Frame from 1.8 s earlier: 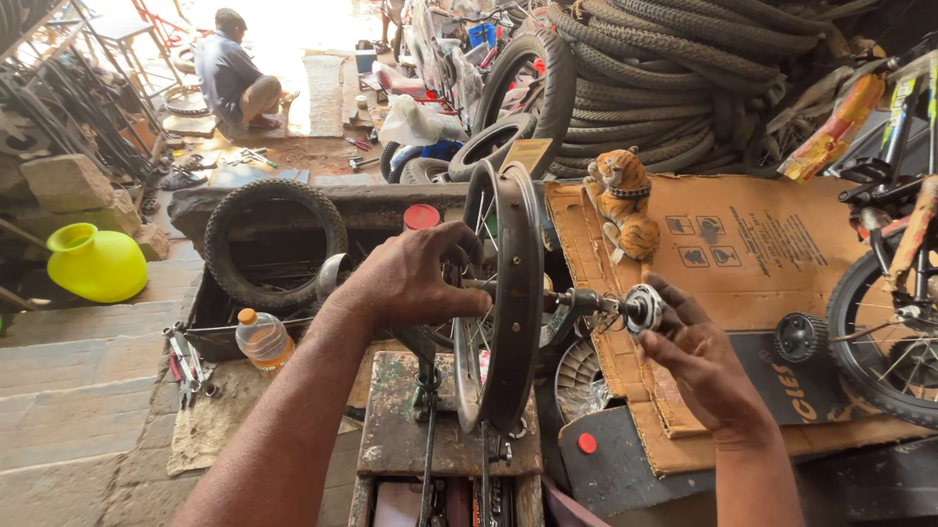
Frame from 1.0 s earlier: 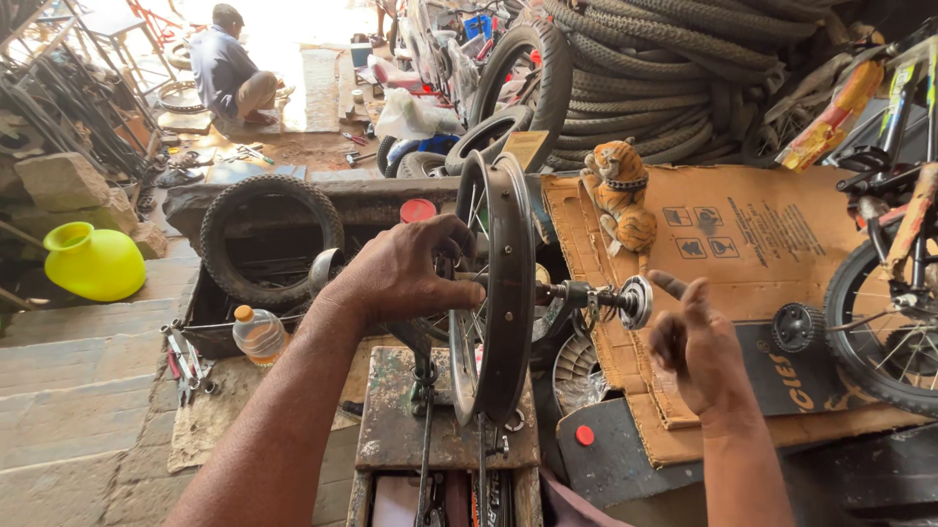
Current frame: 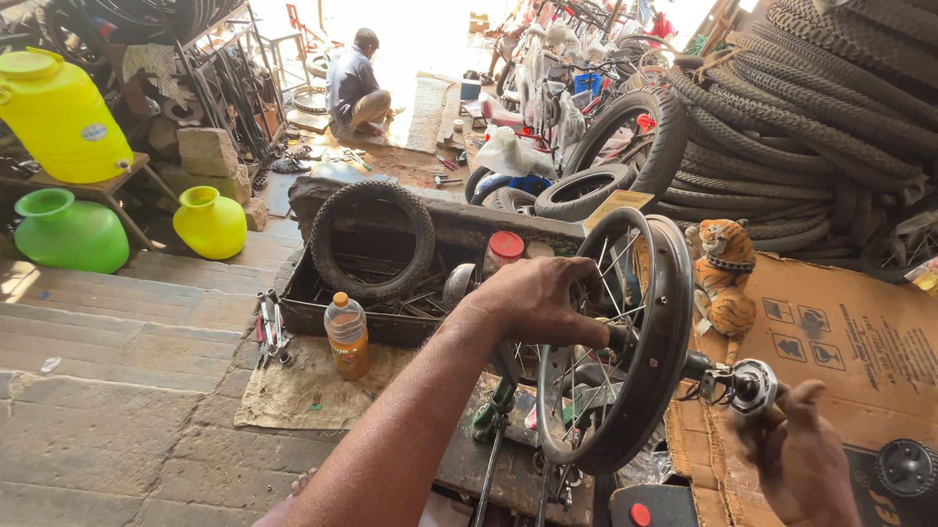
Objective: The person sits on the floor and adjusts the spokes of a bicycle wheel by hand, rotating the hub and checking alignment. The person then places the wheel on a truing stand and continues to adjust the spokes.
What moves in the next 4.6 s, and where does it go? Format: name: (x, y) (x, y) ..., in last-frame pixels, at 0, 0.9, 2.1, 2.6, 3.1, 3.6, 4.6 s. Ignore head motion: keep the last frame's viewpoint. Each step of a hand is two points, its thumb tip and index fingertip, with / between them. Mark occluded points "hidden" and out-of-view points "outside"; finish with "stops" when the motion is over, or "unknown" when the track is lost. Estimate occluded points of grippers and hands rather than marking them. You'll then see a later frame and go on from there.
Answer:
small spoked bicycle wheel: (619, 340) (608, 337) (607, 335) (596, 338) stops
silver truing stand knob: (752, 386) (757, 381) (744, 383) (733, 398) (748, 404) (740, 388) (745, 392)
left hand: (604, 345)/(590, 291) (624, 293)/(575, 264) (608, 254)/(563, 265) (610, 259)/(552, 274) (602, 258)/(549, 269) (594, 258)/(546, 267) (593, 267)/(540, 282)
right hand: (798, 399)/(738, 369) (749, 337)/(740, 344) (735, 326)/(714, 349) (725, 355)/(709, 379) (750, 353)/(742, 371) (734, 331)/(720, 355) (734, 349)/(722, 361)

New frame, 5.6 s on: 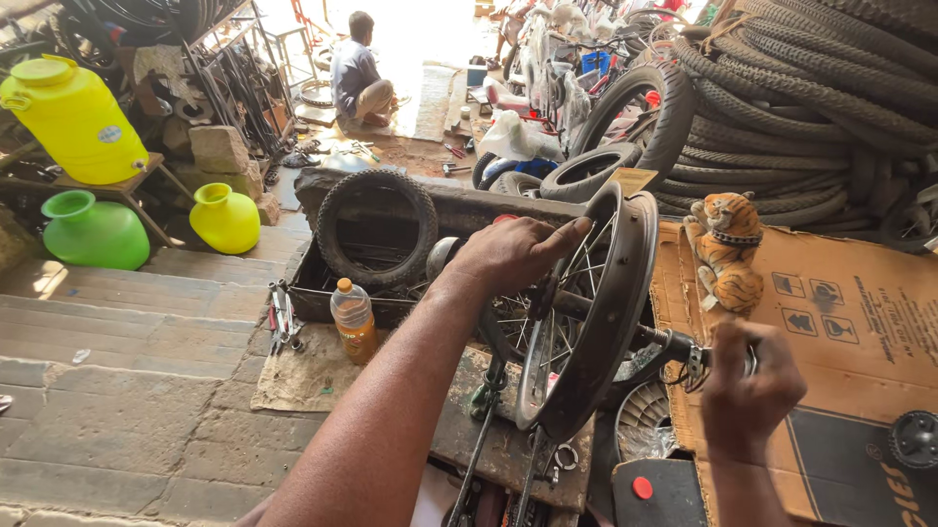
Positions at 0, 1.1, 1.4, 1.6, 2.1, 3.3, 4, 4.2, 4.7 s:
left hand: (585, 225)/(557, 251) (478, 226)/(455, 250) (498, 244)/(458, 246) (486, 230)/(464, 252) (483, 224)/(467, 242) (484, 222)/(470, 234) (484, 230)/(460, 233) (488, 239)/(453, 232) (481, 229)/(467, 241)
right hand: (731, 314)/(726, 337) (722, 331)/(711, 346) (722, 329)/(709, 344) (721, 331)/(707, 342) (712, 314)/(691, 341) (718, 309)/(702, 342) (715, 327)/(707, 337) (729, 306)/(703, 336) (711, 309)/(691, 337)

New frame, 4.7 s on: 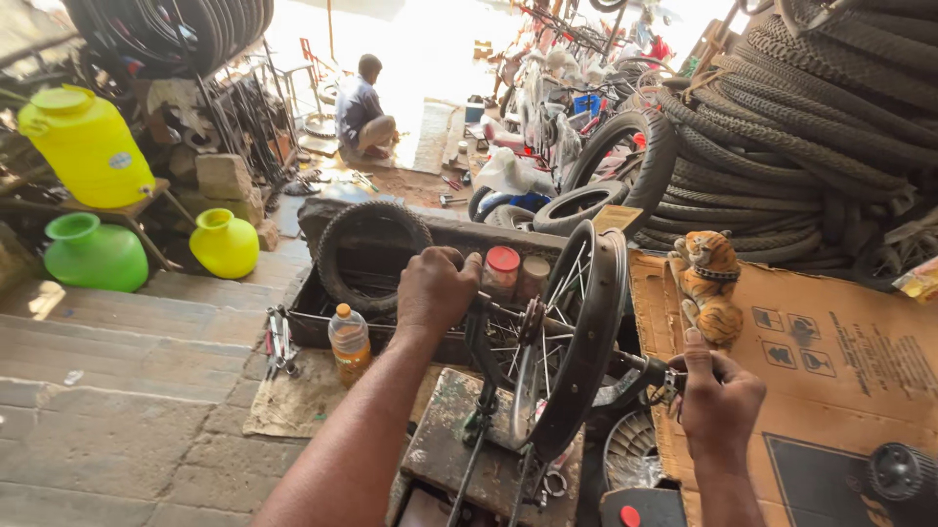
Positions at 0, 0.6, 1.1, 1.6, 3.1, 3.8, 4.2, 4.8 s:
right hand: (688, 340)/(672, 366) (706, 349)/(689, 369) (700, 348)/(693, 363) (695, 351)/(688, 363) (706, 342)/(692, 362) (713, 336)/(683, 358) (704, 333)/(680, 357) (615, 363)/(624, 344)

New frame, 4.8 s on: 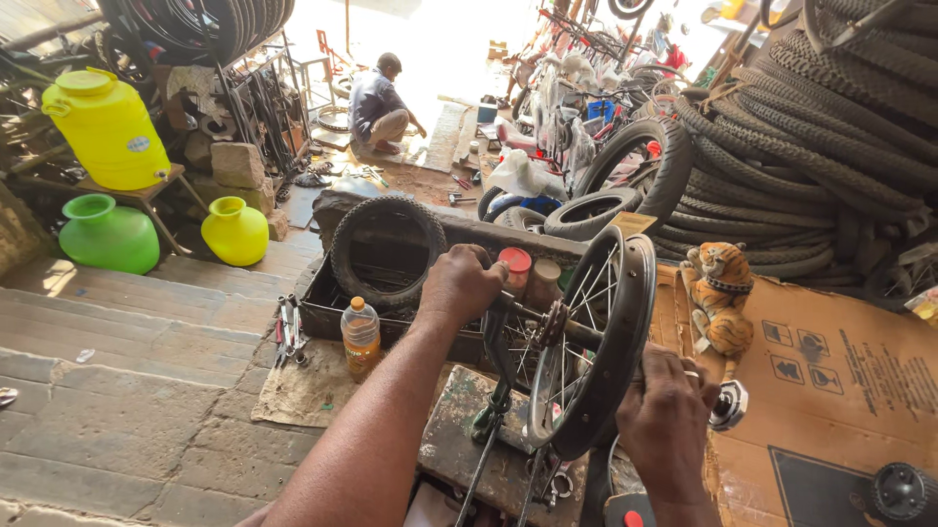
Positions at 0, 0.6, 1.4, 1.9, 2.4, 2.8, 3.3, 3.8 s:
small spoked bicycle wheel: (591, 338) (591, 338) (591, 338) (606, 344) (573, 348) (586, 337) (585, 348) (589, 338)
left hand: (506, 265)/(490, 271) (507, 265)/(490, 271) (490, 270)/(469, 262) (541, 446)/(562, 411) (553, 468)/(545, 442) (528, 447)/(538, 436) (513, 446)/(526, 417) (502, 413)/(518, 385)
right hand: (630, 368)/(640, 349) (635, 377)/(645, 352) (628, 391)/(649, 351) (646, 392)/(665, 373) (674, 388)/(689, 380) (645, 357)/(663, 341) (646, 429)/(654, 419) (539, 514)/(559, 490)

